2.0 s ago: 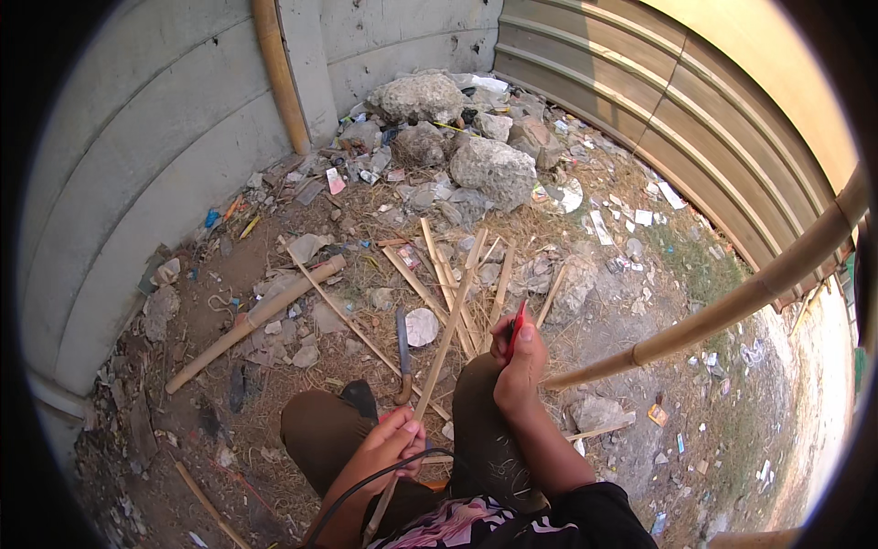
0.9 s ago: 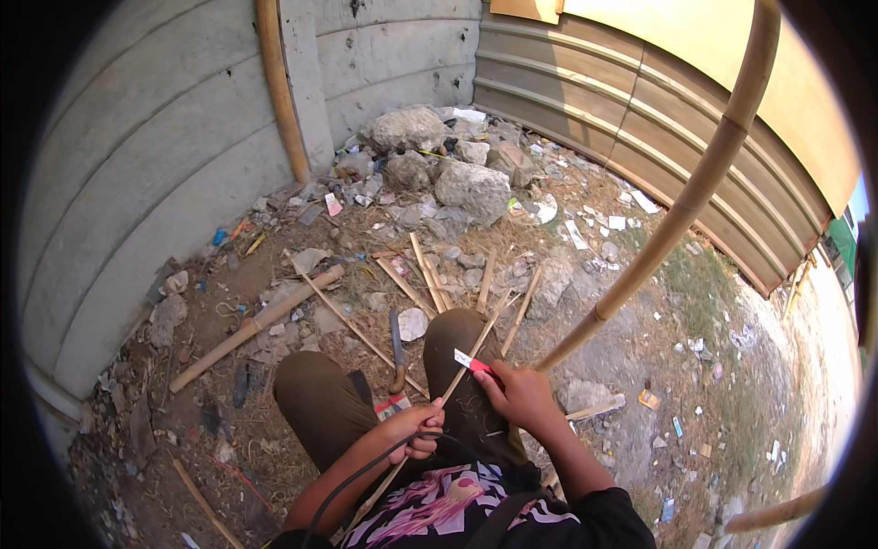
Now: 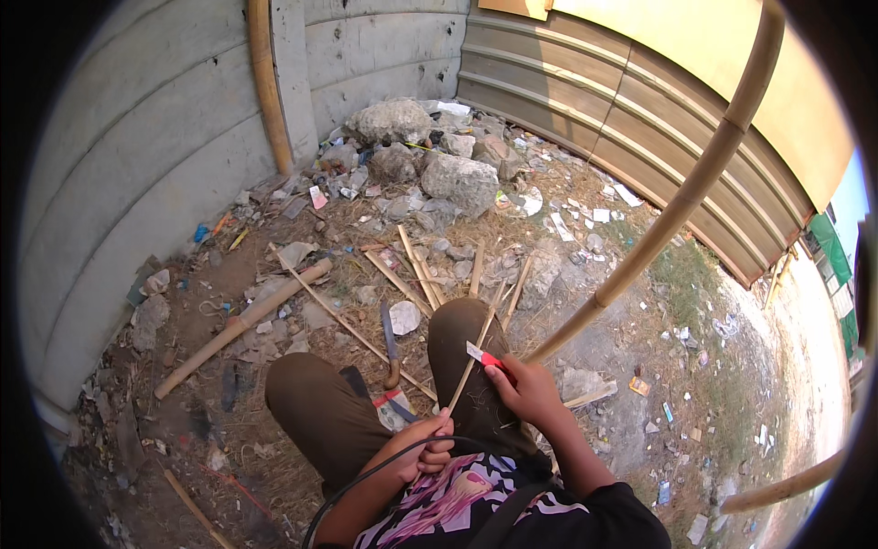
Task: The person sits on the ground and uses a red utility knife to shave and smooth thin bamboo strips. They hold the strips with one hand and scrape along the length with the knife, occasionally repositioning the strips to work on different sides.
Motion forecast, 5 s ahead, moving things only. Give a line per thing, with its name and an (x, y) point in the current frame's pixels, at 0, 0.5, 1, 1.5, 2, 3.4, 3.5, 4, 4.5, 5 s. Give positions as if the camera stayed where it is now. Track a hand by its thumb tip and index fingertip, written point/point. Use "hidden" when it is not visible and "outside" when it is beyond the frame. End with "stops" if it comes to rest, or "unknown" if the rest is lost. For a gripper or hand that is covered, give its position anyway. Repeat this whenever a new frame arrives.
red utility knife: (490, 360) (494, 362) (476, 327) (508, 313) (482, 361) (509, 330) (489, 352) (481, 373) (518, 305) (480, 352)
left hand: (443, 411)/(435, 438) (450, 402)/(442, 431) (429, 411)/(424, 438) (427, 431)/(426, 459) (437, 423)/(434, 450) (434, 427)/(434, 453) (435, 426)/(437, 449) (439, 420)/(439, 443) (438, 426)/(438, 448) (442, 419)/(440, 437)
right hand: (492, 372)/(507, 375) (496, 370)/(512, 372) (478, 336)/(494, 344) (509, 320)/(518, 335) (483, 371)/(503, 373) (514, 332)/(525, 345) (493, 358)/(507, 362) (486, 382)/(502, 380) (514, 316)/(524, 326) (483, 361)/(500, 362)

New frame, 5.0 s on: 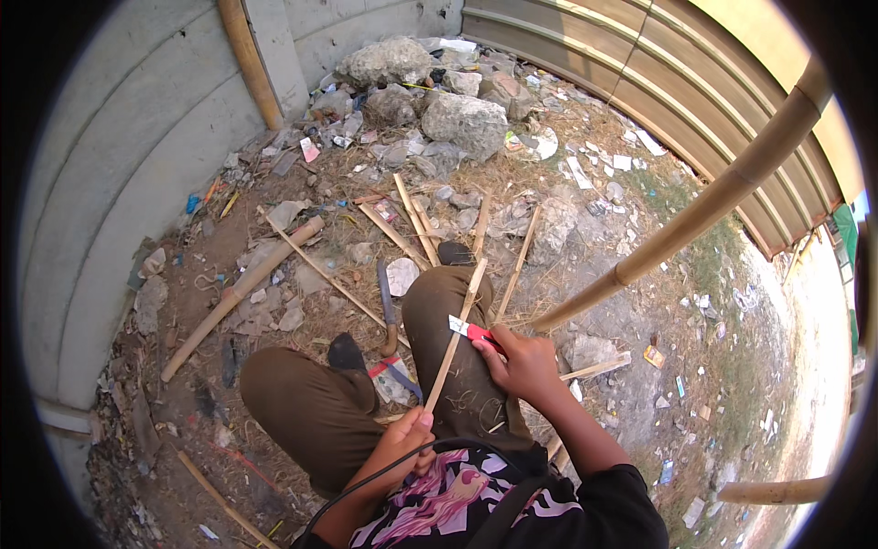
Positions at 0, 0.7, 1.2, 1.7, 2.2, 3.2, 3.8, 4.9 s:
red utility knife: (476, 334) (469, 317) (496, 319) (485, 310) (538, 303) (619, 87) (462, 342) (473, 352)
long thin bamboo strip: (438, 387) (436, 379) (438, 385) (440, 388) (438, 382) (469, 253) (467, 205) (496, 181)
left hand: (430, 414)/(428, 432) (422, 412)/(422, 433) (420, 414)/(419, 436) (425, 416)/(423, 438) (424, 414)/(425, 436) (386, 418)/(401, 439) (421, 390)/(430, 423) (440, 401)/(460, 412)
right hand: (479, 345)/(499, 346) (467, 327)/(480, 333) (511, 318)/(489, 337) (479, 314)/(484, 317) (518, 299)/(522, 297) (578, 80)/(551, 89) (457, 299)/(472, 323) (451, 320)/(460, 321)

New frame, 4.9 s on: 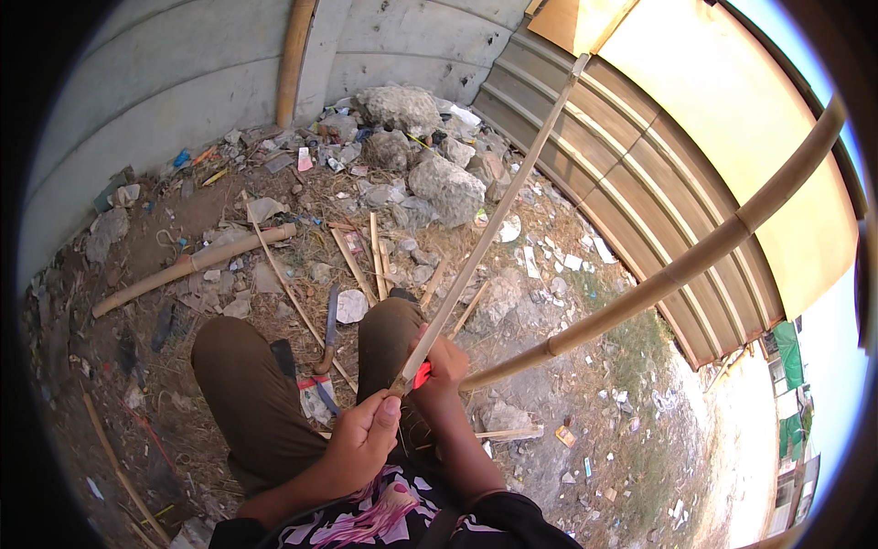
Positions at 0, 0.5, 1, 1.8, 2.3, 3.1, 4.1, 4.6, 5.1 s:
red utility knife: (423, 373) (476, 292) (424, 372) (422, 343) (469, 336) (420, 343) (469, 287) (510, 240) (561, 237)
long thin bamboo strip: (486, 239) (490, 245) (496, 242) (467, 227) (509, 255) (463, 226) (482, 237) (490, 240) (514, 273)
left hand: (394, 401)/(406, 418) (395, 413)/(403, 434) (394, 395)/(392, 417) (392, 395)/(391, 415) (405, 402)/(397, 421) (383, 399)/(387, 421) (388, 407)/(393, 421) (392, 412)/(388, 435) (390, 406)/(396, 426)
right hand: (410, 342)/(417, 344) (462, 260)/(454, 283) (422, 331)/(422, 338) (432, 290)/(431, 317) (456, 308)/(446, 339) (435, 302)/(434, 329) (477, 258)/(474, 286) (518, 219)/(513, 240) (550, 225)/(542, 242)

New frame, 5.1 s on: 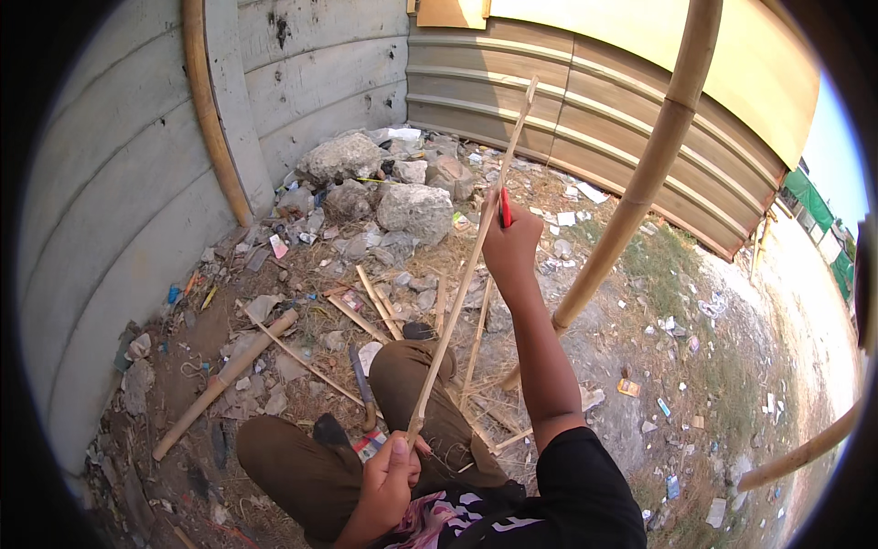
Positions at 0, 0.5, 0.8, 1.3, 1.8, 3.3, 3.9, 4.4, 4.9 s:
red utility knife: (505, 209) (424, 408) (421, 403) (484, 219) (424, 413) (480, 186) (514, 212) (543, 102) (520, 96)
long thin bamboo strip: (471, 268) (435, 246) (417, 249) (459, 271) (430, 241) (456, 249) (493, 249) (497, 244) (468, 246)
left hand: (404, 441)/(420, 457) (398, 428)/(408, 449) (399, 437)/(412, 463) (417, 450)/(425, 476) (397, 429)/(411, 459) (418, 452)/(425, 483) (424, 451)/(431, 483) (431, 448)/(434, 484) (418, 433)/(423, 471)
right hand: (487, 203)/(490, 223) (419, 371)/(432, 388) (413, 358)/(425, 379) (467, 217)/(470, 241) (402, 382)/(410, 382) (464, 174)/(470, 195) (492, 178)/(493, 214) (527, 101)/(530, 125) (484, 117)/(514, 132)

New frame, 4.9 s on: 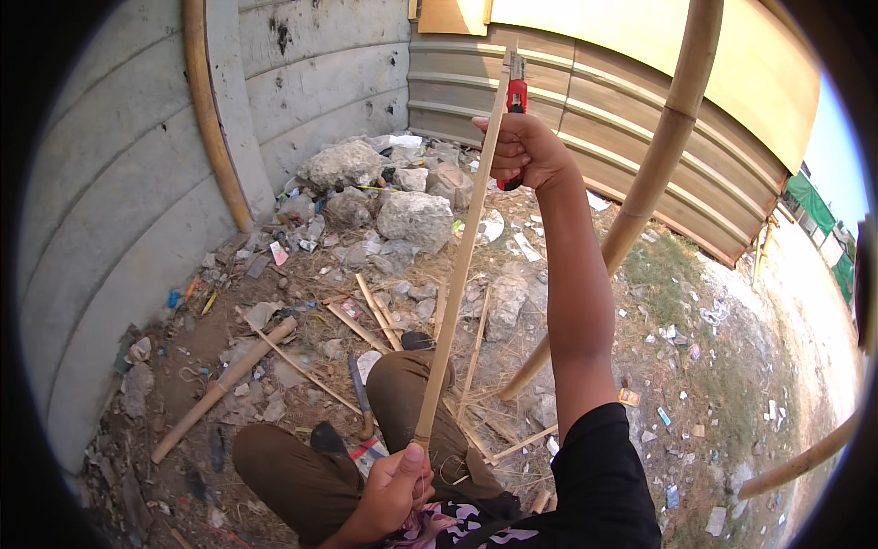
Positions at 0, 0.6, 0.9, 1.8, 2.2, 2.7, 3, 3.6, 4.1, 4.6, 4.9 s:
red utility knife: (516, 102) (415, 362) (418, 416) (459, 320) (407, 440) (421, 436) (402, 428) (502, 272) (436, 386) (431, 395) (421, 414)
long thin bamboo strip: (464, 257) (397, 236) (424, 247) (452, 270) (401, 247) (413, 263) (371, 267) (413, 257) (421, 275) (431, 277) (423, 268)
left hand: (411, 445)/(417, 483) (372, 436)/(390, 471) (390, 447)/(402, 481) (412, 457)/(419, 485) (391, 445)/(405, 461) (389, 455)/(418, 470) (367, 450)/(392, 474) (385, 445)/(401, 471) (391, 449)/(407, 470) (397, 454)/(413, 469) (394, 456)/(405, 474)
right hand: (479, 124)/(510, 139) (402, 324)/(426, 348) (404, 365)/(420, 388) (436, 304)/(446, 330) (393, 400)/(416, 416) (404, 395)/(422, 416) (391, 377)/(409, 403) (467, 247)/(473, 295) (401, 355)/(416, 382) (398, 377)/(405, 385) (401, 376)/(415, 394)

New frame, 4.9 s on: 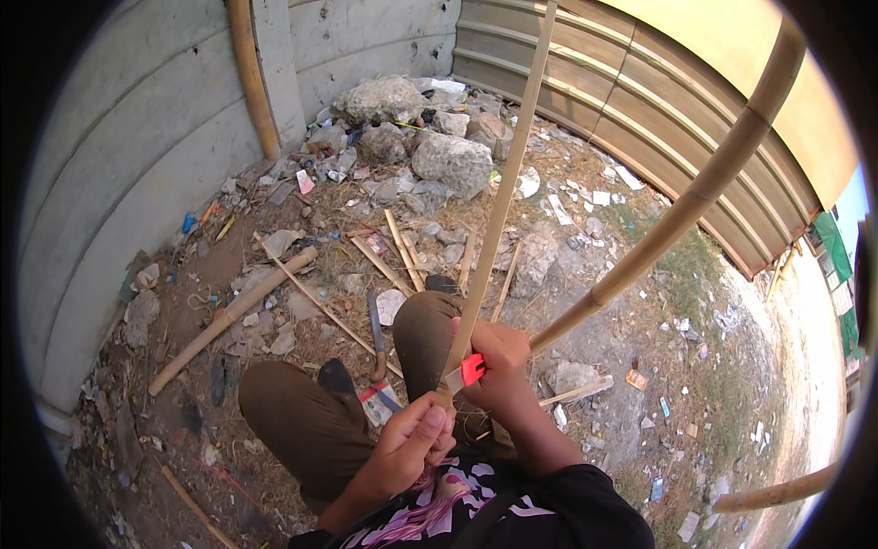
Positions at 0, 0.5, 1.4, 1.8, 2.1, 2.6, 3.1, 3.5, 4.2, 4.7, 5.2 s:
red utility knife: (471, 369) (464, 341) (568, 184) (530, 236) (520, 207) (621, 125) (628, 92) (652, 57) (513, 333) (478, 361) (474, 345)
long thin bamboo strip: (497, 217) (471, 189) (543, 208) (518, 194) (504, 181) (572, 212) (570, 210) (574, 215) (497, 186) (496, 188) (485, 180)
left hand: (440, 412)/(447, 431) (431, 413)/(432, 446) (452, 426)/(447, 457) (445, 423)/(442, 458) (436, 424)/(438, 459) (454, 432)/(450, 463) (464, 436)/(456, 466) (464, 429)/(454, 463) (439, 395)/(448, 416) (440, 399)/(447, 425) (438, 403)/(445, 430)
right hand: (456, 327)/(466, 347) (465, 278)/(478, 310) (544, 146)/(546, 198) (519, 184)/(523, 223) (512, 151)/(514, 193) (594, 88)/(594, 144) (610, 69)/(606, 113) (603, 44)/(621, 87) (496, 308)/(514, 334) (468, 333)/(482, 356) (470, 300)/(477, 326)

